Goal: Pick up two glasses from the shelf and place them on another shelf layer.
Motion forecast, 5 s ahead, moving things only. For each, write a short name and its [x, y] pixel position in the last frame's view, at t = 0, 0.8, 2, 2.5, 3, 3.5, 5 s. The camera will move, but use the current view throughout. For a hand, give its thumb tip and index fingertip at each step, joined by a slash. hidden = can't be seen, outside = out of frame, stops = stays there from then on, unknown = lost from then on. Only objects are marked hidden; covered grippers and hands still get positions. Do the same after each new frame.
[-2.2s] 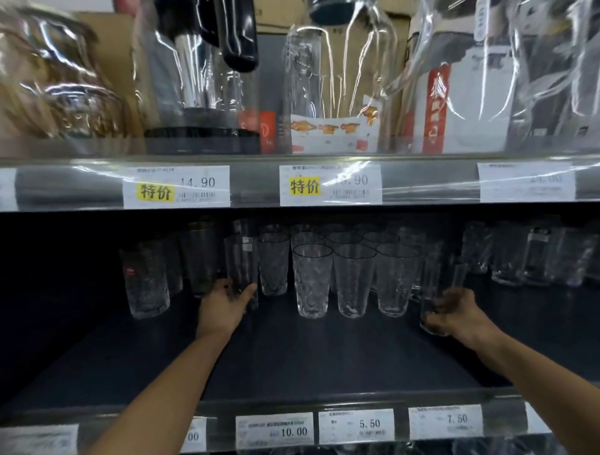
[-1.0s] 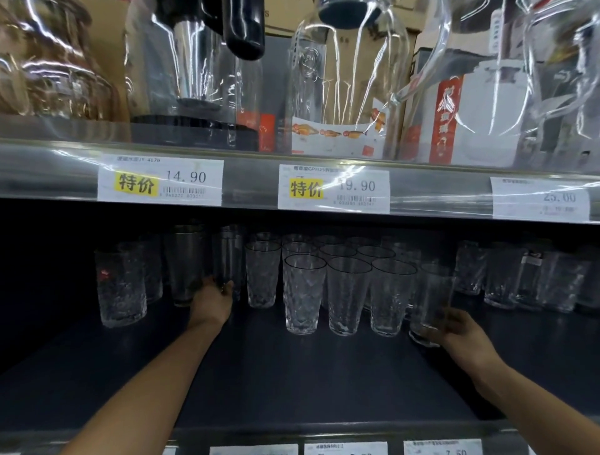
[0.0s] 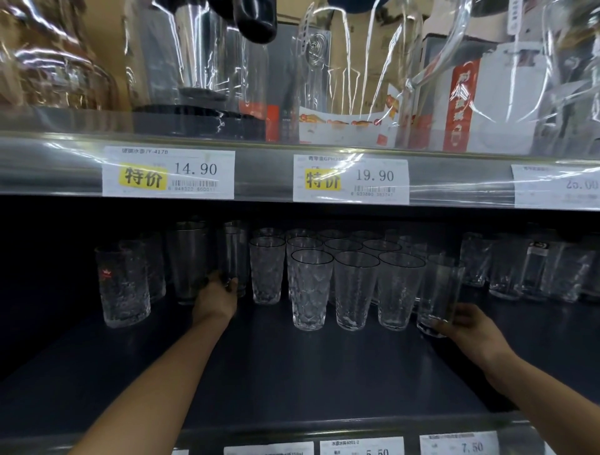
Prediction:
left hand: [233, 278]/[217, 273] [233, 280]/[215, 276] [338, 342]/[346, 338] outside outside outside [587, 284]/[559, 285]
right hand: [424, 323]/[444, 311] [426, 323]/[443, 312] [488, 363]/[484, 351] outside outside outside outside

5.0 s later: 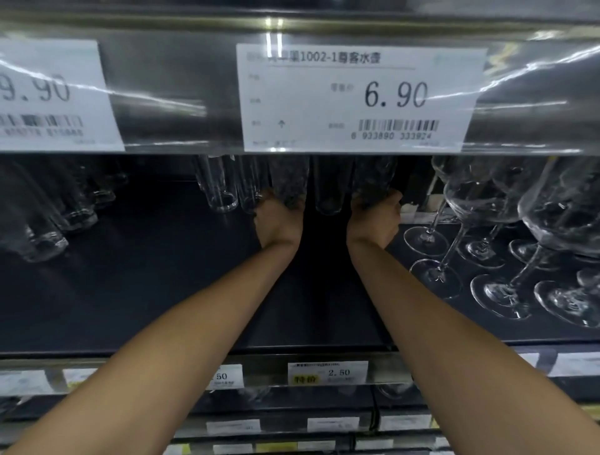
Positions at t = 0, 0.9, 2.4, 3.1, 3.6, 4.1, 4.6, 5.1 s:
dimpled gold-rimmed glass: [289, 180] [288, 206] [106, 401] hidden hidden outside outside outside
dimpled gold-rimmed glass: [373, 180] [376, 206] [293, 330] hidden hidden outside outside outside
left hand: [300, 197]/[278, 196] [293, 238]/[275, 225] [74, 360]/[159, 349] unknown
right hand: [360, 196]/[386, 197] [367, 229]/[389, 219] [279, 290]/[247, 326] unknown

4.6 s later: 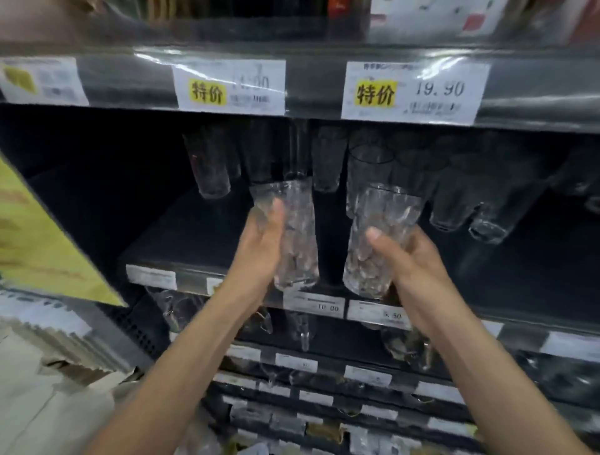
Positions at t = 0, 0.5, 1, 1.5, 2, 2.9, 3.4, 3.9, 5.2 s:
dimpled gold-rimmed glass: [290, 235] [315, 209] [320, 194] [326, 182] [326, 178] [327, 178] [328, 177] [328, 178] hidden
dimpled gold-rimmed glass: [380, 241] [379, 235] [372, 219] [372, 209] [375, 207] [375, 205] [376, 205] [373, 205] [380, 213]
left hand: [282, 193]/[281, 199] [338, 218]/[319, 193] [328, 202]/[321, 179] [331, 190]/[312, 175] [326, 185]/[316, 176] [324, 185]/[317, 180] [325, 183]/[319, 182] [322, 194]/[309, 182] outside
right hand: [364, 232]/[367, 221] [356, 236]/[378, 219] [344, 241]/[371, 213] [346, 239]/[368, 212] [347, 235]/[371, 215] [351, 233]/[371, 213] [349, 232]/[371, 211] [343, 230]/[375, 216] outside

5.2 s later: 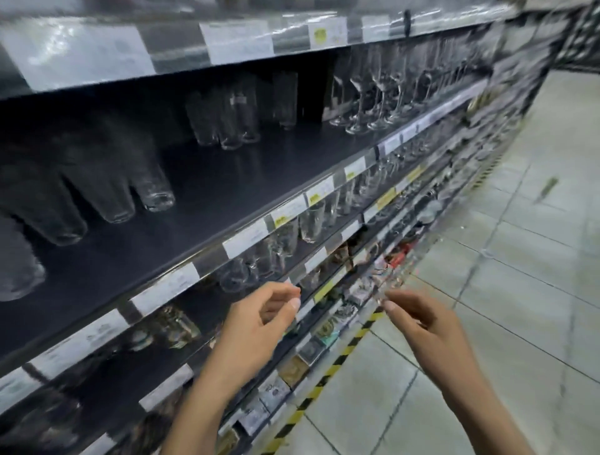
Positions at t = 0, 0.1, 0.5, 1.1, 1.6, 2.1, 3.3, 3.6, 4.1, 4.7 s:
straight glass with red sticker: [226, 119] [226, 119] [226, 119] [226, 119] [226, 119] [225, 116] [259, 133] [289, 129] [340, 170] [332, 374]
tall hammered-texture glass: [285, 99] [285, 99] [285, 99] [285, 99] [285, 99] [284, 97] [323, 105] [337, 107] [349, 133] [291, 266]
left hand: [298, 299]/[304, 293] [328, 285]/[333, 279] [364, 223]/[369, 218] [316, 134]/[319, 131] [258, 130]/[231, 137] [242, 129]/[221, 127] [278, 134]/[254, 133] [302, 124]/[286, 126] [348, 147]/[317, 173] [320, 335]/[291, 373]
right hand: [382, 305]/[380, 299] [407, 295]/[404, 290] [420, 233]/[419, 228] [351, 126]/[349, 125] [301, 115]/[304, 109] [281, 117]/[290, 109] [317, 116]/[313, 110] [330, 113]/[323, 111] [355, 133]/[317, 154] [291, 288]/[240, 299]

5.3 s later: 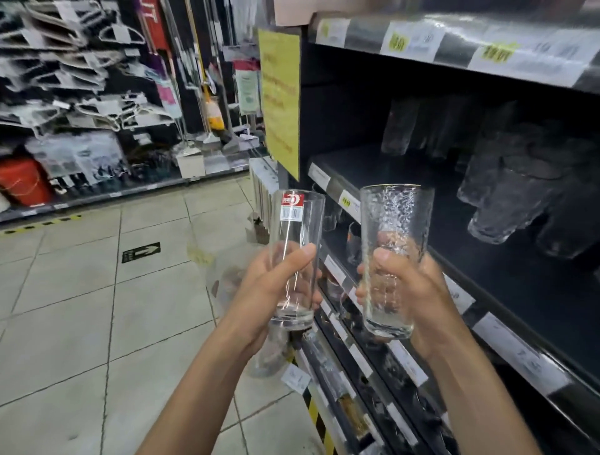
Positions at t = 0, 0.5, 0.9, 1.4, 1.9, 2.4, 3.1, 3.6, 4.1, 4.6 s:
straight glass with red sticker: [295, 260] [319, 153] [334, 143] [341, 152] [353, 130] [345, 124] [348, 126] [346, 128] [346, 129] [368, 141]
tall hammered-texture glass: [393, 260] [393, 170] [384, 167] [377, 176] [393, 164] [398, 139] [419, 122] [423, 120] [421, 119] [415, 123]
left hand: [318, 251]/[307, 259] [338, 154]/[334, 169] [352, 145]/[355, 161] [350, 142]/[368, 172] [361, 119]/[375, 142] [362, 122]/[362, 127] [355, 127]/[364, 133] [355, 129]/[363, 133] [355, 129]/[363, 134] [376, 147]/[384, 143]
right hand: [370, 261]/[376, 235] [375, 171]/[389, 169] [376, 165]/[400, 176] [372, 171]/[406, 186] [387, 160]/[421, 166] [384, 144]/[418, 141] [396, 141]/[431, 142] [403, 143]/[430, 143] [399, 143]/[438, 145] [374, 182]/[402, 197]

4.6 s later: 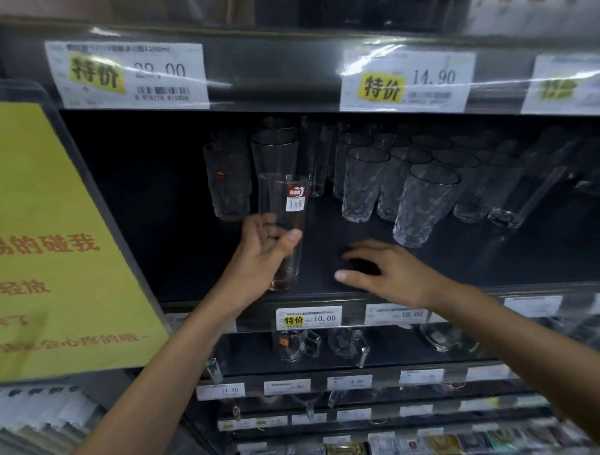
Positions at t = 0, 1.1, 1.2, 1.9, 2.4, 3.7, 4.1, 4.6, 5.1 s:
straight glass with red sticker: [282, 231] [328, 193] [330, 188] [322, 174] [321, 173] [347, 177] hidden hidden hidden
left hand: [295, 231]/[280, 217] [332, 224]/[321, 216] [335, 216]/[323, 212] [323, 199]/[310, 205] [320, 198]/[310, 205] [372, 271]/[380, 272] outside outside outside
right hand: [339, 274]/[339, 259] [358, 310]/[350, 257] [358, 310]/[350, 256] [356, 311]/[349, 256] [356, 311]/[349, 255] [489, 305]/[478, 293] outside outside outside

